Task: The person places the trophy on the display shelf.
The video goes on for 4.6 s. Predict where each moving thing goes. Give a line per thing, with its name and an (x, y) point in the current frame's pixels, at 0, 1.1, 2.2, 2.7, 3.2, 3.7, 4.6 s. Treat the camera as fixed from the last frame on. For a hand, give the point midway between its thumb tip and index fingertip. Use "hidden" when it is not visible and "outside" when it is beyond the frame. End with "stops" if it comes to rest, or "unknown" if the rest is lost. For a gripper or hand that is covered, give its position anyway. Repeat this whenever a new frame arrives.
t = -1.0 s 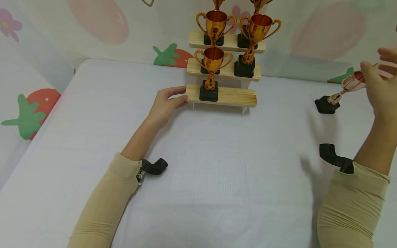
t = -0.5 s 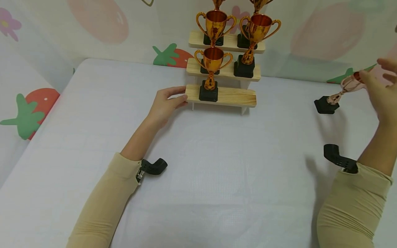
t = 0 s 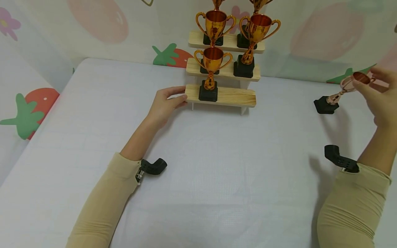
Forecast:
small rose-gold trophy with black base: (342, 92) (337, 92) (317, 88) (309, 85) (303, 82) (291, 80) (272, 79)
right hand: (349, 76) (336, 79) (316, 75) (307, 74) (301, 71) (291, 70) (272, 67)

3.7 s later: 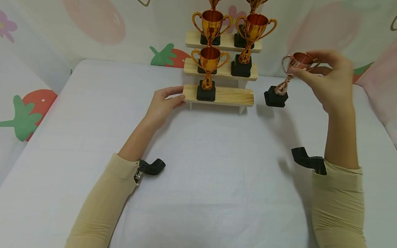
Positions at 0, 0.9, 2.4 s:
small rose-gold trophy with black base: (288, 79) (270, 78) (246, 75)
right hand: (288, 69) (269, 66) (246, 62)

